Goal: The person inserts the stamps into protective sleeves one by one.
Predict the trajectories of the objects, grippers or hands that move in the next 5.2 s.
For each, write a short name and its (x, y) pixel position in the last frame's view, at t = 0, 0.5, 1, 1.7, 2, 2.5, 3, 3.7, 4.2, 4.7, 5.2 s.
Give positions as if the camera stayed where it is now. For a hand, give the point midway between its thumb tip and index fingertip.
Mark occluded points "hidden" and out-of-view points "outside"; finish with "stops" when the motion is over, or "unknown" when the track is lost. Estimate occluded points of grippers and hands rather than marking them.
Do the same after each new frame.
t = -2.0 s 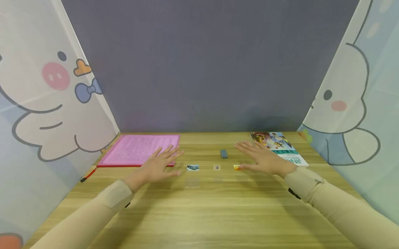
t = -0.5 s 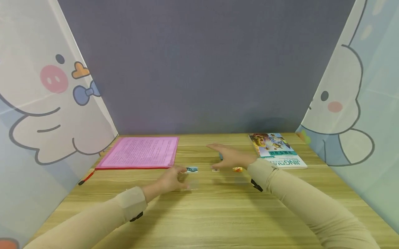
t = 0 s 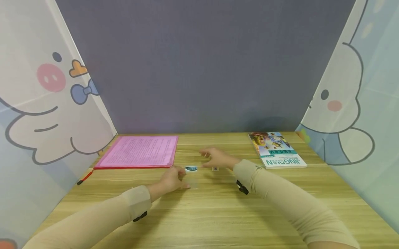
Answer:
large teal and white stamp: (191, 169) (191, 169) (190, 168) (190, 169) (191, 168) (190, 169) (190, 169) (192, 167) (194, 159) (200, 153) (208, 144)
large clear plastic sleeve: (191, 183) (191, 183) (192, 183) (191, 183) (192, 183) (191, 183) (192, 183) (191, 181) (190, 174) (191, 161) (190, 149)
left hand: (186, 184) (186, 187) (186, 189) (185, 189) (185, 189) (186, 189) (186, 189) (187, 189) (186, 179) (189, 167) (192, 155)
right hand: (199, 161) (196, 166) (193, 170) (193, 172) (192, 171) (192, 172) (192, 172) (191, 169) (194, 159) (201, 153) (210, 144)

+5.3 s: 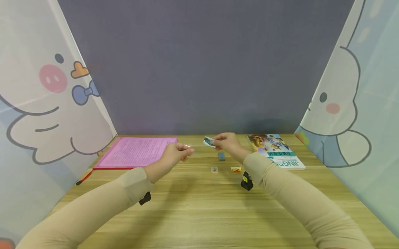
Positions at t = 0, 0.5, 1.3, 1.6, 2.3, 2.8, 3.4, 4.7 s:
large teal and white stamp: (209, 142) (215, 138) (218, 139) (217, 140) (218, 139) (218, 139) (218, 140) (215, 144)
large clear plastic sleeve: (190, 148) (196, 146) (202, 144) stops
left hand: (192, 153) (195, 149) (200, 145) stops
right hand: (212, 142) (218, 138) (221, 141) (220, 142) (221, 142) (221, 142) (220, 141) (218, 146)

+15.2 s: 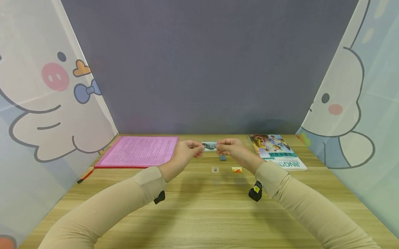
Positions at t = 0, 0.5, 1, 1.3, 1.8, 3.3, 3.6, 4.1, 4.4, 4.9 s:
large teal and white stamp: (209, 147) (209, 147) (208, 147) (206, 146) (201, 149) (192, 167) (191, 169) stops
large clear plastic sleeve: (208, 147) (208, 147) (207, 148) (206, 147) (201, 150) (191, 167) stops
left hand: (203, 148) (202, 149) (201, 149) (199, 147) (193, 151) (183, 170) (183, 173) stops
right hand: (215, 147) (216, 145) (214, 147) (212, 146) (207, 151) (196, 170) stops

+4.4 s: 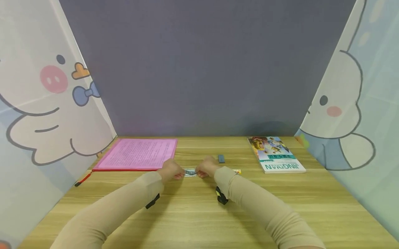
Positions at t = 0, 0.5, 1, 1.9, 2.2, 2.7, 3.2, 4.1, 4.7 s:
small square white stamp: (214, 171) (214, 171) (214, 171) (214, 171) (214, 171) (214, 172) (215, 172) (215, 168) (215, 163)
left hand: (182, 176) (182, 177) (182, 176) (204, 180) (209, 185) (211, 188) (212, 189) (213, 191) (211, 182)
right hand: (194, 175) (195, 175) (196, 169) (215, 171) (215, 173) (216, 175) (216, 174) (217, 170) (217, 164)

